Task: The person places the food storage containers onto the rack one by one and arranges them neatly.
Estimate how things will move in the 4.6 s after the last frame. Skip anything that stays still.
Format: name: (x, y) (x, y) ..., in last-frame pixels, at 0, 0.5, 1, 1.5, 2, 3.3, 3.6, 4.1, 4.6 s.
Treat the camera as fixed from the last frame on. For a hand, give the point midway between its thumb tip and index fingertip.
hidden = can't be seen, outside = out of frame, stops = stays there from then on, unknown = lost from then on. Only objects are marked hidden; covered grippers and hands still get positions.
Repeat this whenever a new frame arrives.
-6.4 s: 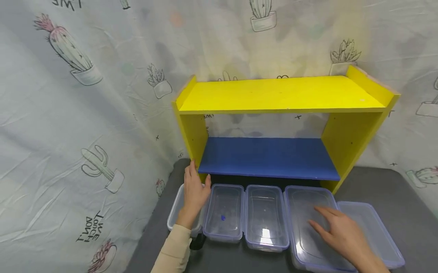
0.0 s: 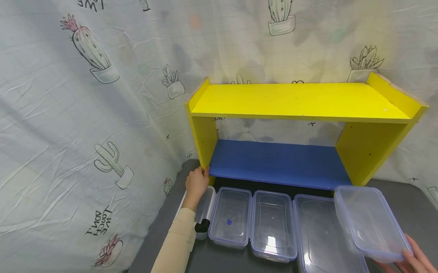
small clear food container with blue-rimmed lid: hidden hidden (354, 211) (350, 201) (347, 193) (340, 179) (339, 177) (337, 172) hidden

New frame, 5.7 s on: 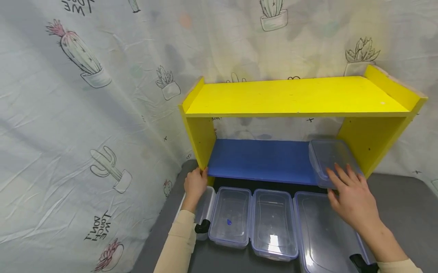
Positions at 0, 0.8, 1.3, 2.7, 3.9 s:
right hand: (329, 182) (330, 172) (330, 169) (348, 191) (350, 232)

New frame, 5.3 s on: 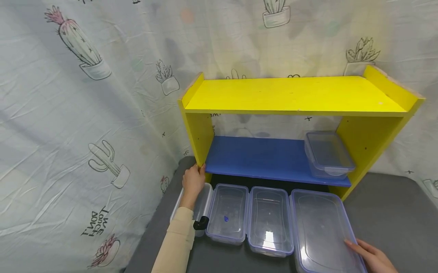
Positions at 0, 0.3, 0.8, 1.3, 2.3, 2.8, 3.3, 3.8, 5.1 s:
large clear food container with blue-rimmed lid: (324, 231) (324, 231) (324, 231) (328, 231) (329, 229) (330, 226) (329, 228) (316, 228) (294, 209)
right hand: (349, 243) (348, 243) (352, 238) (359, 248) (365, 250) (368, 249) (368, 248) (354, 244) (330, 225)

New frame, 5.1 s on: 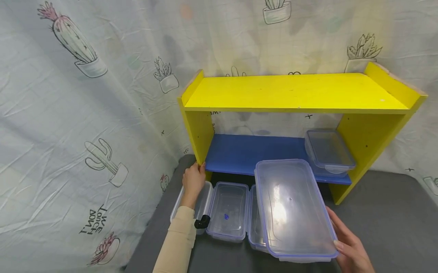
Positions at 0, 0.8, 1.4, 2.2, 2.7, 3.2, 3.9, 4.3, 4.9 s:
large clear food container with blue-rimmed lid: (293, 208) (286, 190) (281, 179) (275, 167) (269, 160) (266, 157) (265, 155) (260, 152) (253, 149)
right hand: (329, 224) (322, 207) (315, 194) (304, 180) (295, 172) (292, 171) (282, 172) (277, 168) (267, 165)

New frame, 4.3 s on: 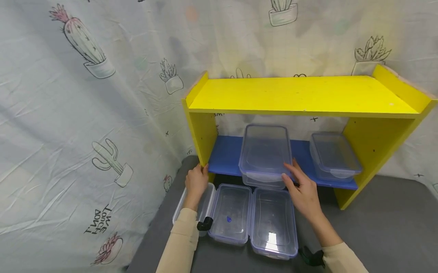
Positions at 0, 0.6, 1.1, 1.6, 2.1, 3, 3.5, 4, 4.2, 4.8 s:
large clear food container with blue-rimmed lid: (266, 154) (258, 151) (251, 149) (246, 146) (236, 146) (233, 144) stops
right hand: (283, 171) (273, 167) (265, 164) (258, 160) (248, 159) (264, 152) (272, 169) (276, 181) (279, 185) (287, 199)

